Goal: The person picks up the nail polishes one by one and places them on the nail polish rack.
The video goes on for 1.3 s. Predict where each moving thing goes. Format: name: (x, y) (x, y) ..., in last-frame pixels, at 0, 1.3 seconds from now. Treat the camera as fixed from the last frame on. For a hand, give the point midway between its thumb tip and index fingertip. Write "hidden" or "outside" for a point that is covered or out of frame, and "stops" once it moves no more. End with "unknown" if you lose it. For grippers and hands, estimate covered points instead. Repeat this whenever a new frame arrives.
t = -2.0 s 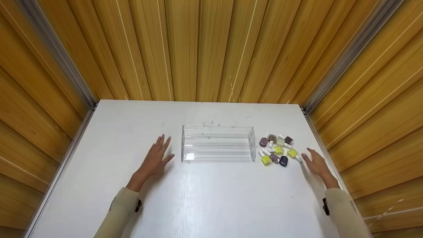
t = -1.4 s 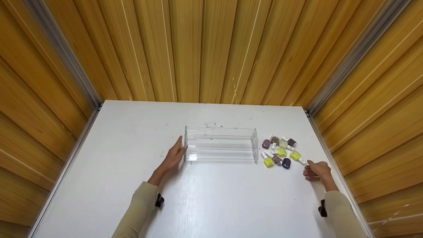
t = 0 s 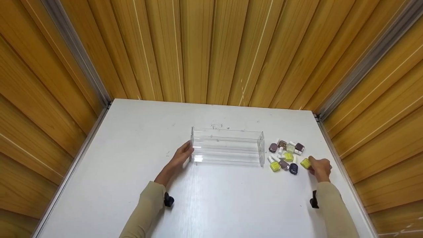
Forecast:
yellow nail polish bottle: (306, 163) (308, 150)
right hand: (316, 163) (315, 146)

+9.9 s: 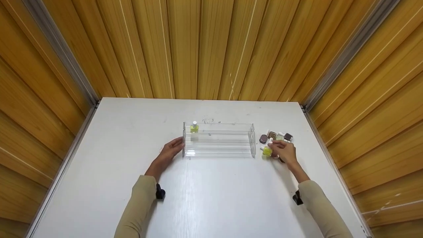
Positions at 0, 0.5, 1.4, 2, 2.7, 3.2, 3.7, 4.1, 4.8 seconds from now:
yellow nail polish bottle: (268, 151) (264, 146) (247, 139) (229, 136) (209, 137) (200, 135) (195, 137) stops
right hand: (274, 146) (272, 141) (253, 134) (235, 131) (215, 133) (205, 132) (200, 134) (198, 137) (206, 136)

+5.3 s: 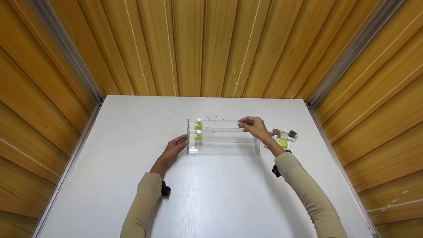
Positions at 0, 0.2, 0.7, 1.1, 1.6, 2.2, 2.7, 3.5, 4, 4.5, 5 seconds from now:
yellow nail polish bottle: (282, 143) (282, 143) (282, 143) (282, 143) (282, 143) (281, 148) (281, 147) (284, 146) (278, 138) (264, 136) (244, 137)
right hand: (242, 125) (255, 123) (282, 127) (284, 136) (283, 139) (282, 144) (281, 145) (289, 140) (284, 135) (269, 132) (249, 133)

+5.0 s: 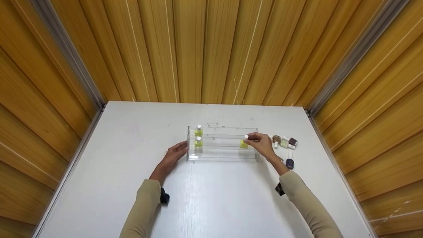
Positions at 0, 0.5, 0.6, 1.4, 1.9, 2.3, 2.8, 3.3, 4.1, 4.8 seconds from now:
yellow nail polish bottle: (244, 143) (231, 145) (228, 146) (205, 149) (199, 154) stops
right hand: (249, 140) (236, 142) (233, 143) (209, 147) (202, 153) (202, 154) (203, 153) (231, 142) (296, 142) (294, 156)

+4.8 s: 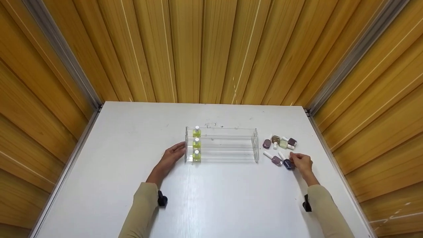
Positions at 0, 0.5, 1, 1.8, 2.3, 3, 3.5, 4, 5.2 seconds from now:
dark navy nail polish bottle: (288, 163) (288, 165) (290, 163) (285, 153) (267, 145) (246, 136) (233, 129) (228, 131) (225, 132)
right hand: (294, 157) (290, 159) (293, 157) (290, 150) (272, 141) (250, 132) (238, 126) (233, 128) (249, 126)

